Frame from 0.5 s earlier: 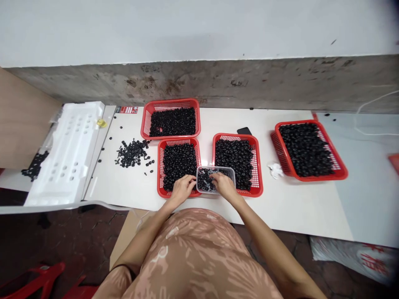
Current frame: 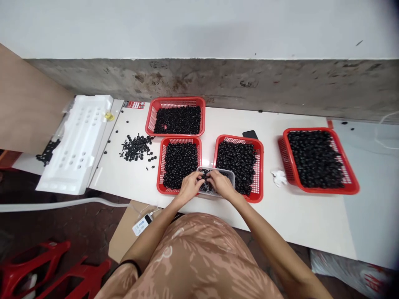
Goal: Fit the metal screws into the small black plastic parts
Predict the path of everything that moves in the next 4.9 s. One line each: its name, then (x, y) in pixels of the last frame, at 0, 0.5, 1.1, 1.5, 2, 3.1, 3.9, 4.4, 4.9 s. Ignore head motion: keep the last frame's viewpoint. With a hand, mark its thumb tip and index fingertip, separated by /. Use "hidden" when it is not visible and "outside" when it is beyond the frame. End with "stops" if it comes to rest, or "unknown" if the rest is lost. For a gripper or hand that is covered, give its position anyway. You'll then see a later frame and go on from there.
small black plastic part: (204, 177) (198, 179) (209, 181) (210, 179) (212, 180) (209, 177) (201, 180) stops
left hand: (204, 180)/(204, 174) (198, 177)/(199, 176) (207, 182)/(210, 178) (211, 181)/(210, 176) (213, 184)/(211, 179) (210, 185)/(211, 174) (201, 181)/(201, 178) stops
right hand: (208, 179)/(206, 175) (206, 185)/(207, 184) (211, 182)/(210, 185) (215, 179)/(214, 179) (216, 180)/(214, 172) (215, 182)/(208, 170) (218, 181)/(214, 175) (210, 181)/(207, 182) (207, 183)/(207, 184)

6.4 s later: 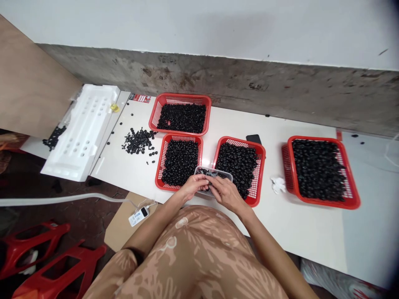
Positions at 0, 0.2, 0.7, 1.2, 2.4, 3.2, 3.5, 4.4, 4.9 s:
small black plastic part: (208, 181) (209, 182) (200, 178) (207, 182) (209, 184) (208, 178) (209, 179) (206, 178) (205, 179)
left hand: (211, 183)/(211, 181) (211, 182)/(212, 181) (199, 179)/(201, 175) (206, 184)/(207, 183) (209, 186)/(210, 185) (210, 184)/(208, 174) (210, 181)/(207, 175) (206, 178)/(207, 181) (204, 177)/(206, 181)
right hand: (211, 186)/(205, 176) (212, 185)/(205, 177) (219, 187)/(217, 188) (212, 185)/(212, 184) (214, 186)/(209, 183) (212, 182)/(209, 181) (210, 184)/(209, 176) (204, 181)/(206, 177) (206, 183)/(203, 174)

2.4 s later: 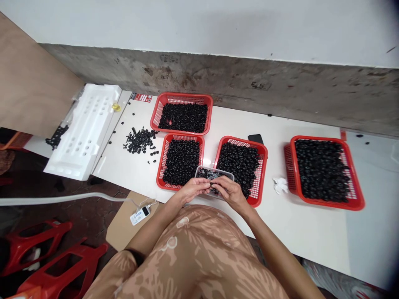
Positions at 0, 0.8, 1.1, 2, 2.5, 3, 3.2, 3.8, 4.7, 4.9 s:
left hand: (211, 186)/(212, 184) (212, 183)/(209, 174) (212, 181)/(209, 175) (207, 178)/(208, 181) (206, 177)/(207, 181) (207, 177)/(209, 180) (207, 177)/(209, 180) (209, 183)/(210, 187) (210, 186)/(209, 186) (215, 184)/(214, 184)
right hand: (216, 186)/(210, 183) (213, 181)/(211, 180) (212, 183)/(210, 176) (206, 180)/(208, 177) (208, 182)/(205, 173) (210, 181)/(206, 175) (206, 181)/(207, 173) (206, 185)/(209, 184) (248, 184)/(247, 177) (275, 170)/(272, 168)

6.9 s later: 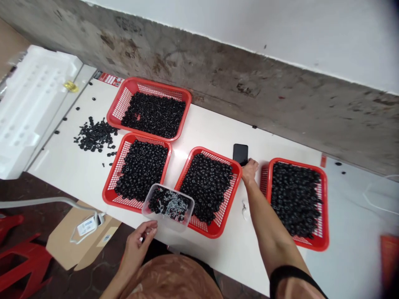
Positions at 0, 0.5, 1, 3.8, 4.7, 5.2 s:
left hand: (156, 229)/(157, 224) (157, 230)/(157, 225) (154, 233)/(154, 227) (174, 254)/(172, 246) (170, 253)/(169, 246) (150, 230)/(154, 225)

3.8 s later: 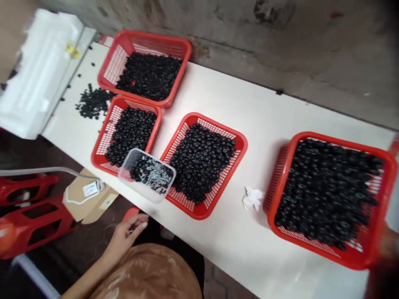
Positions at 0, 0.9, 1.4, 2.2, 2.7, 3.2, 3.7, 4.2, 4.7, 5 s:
small black plastic part: hidden hidden hidden hidden (104, 180) (93, 193) (94, 198) (93, 187) (102, 185) (103, 186)
left hand: (146, 225)/(148, 218) (135, 222)/(140, 216) (111, 192)/(121, 189) (135, 159)/(138, 161) (100, 182)/(109, 176) (85, 193)/(102, 190) (84, 203)/(98, 203) (88, 186)/(101, 192) (98, 184)/(103, 193) (97, 184)/(106, 190)

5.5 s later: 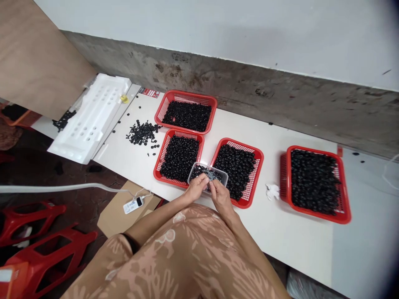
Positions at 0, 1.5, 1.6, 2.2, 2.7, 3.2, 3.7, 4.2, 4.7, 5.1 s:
right hand: (210, 184)/(209, 191) (211, 180)/(210, 181) (211, 180)/(210, 180) (211, 181)/(209, 181) (209, 181)/(209, 183) (208, 182)/(206, 182) (209, 181)/(206, 179) (210, 180)/(208, 181) (211, 180)/(212, 178) (211, 181)/(214, 177)

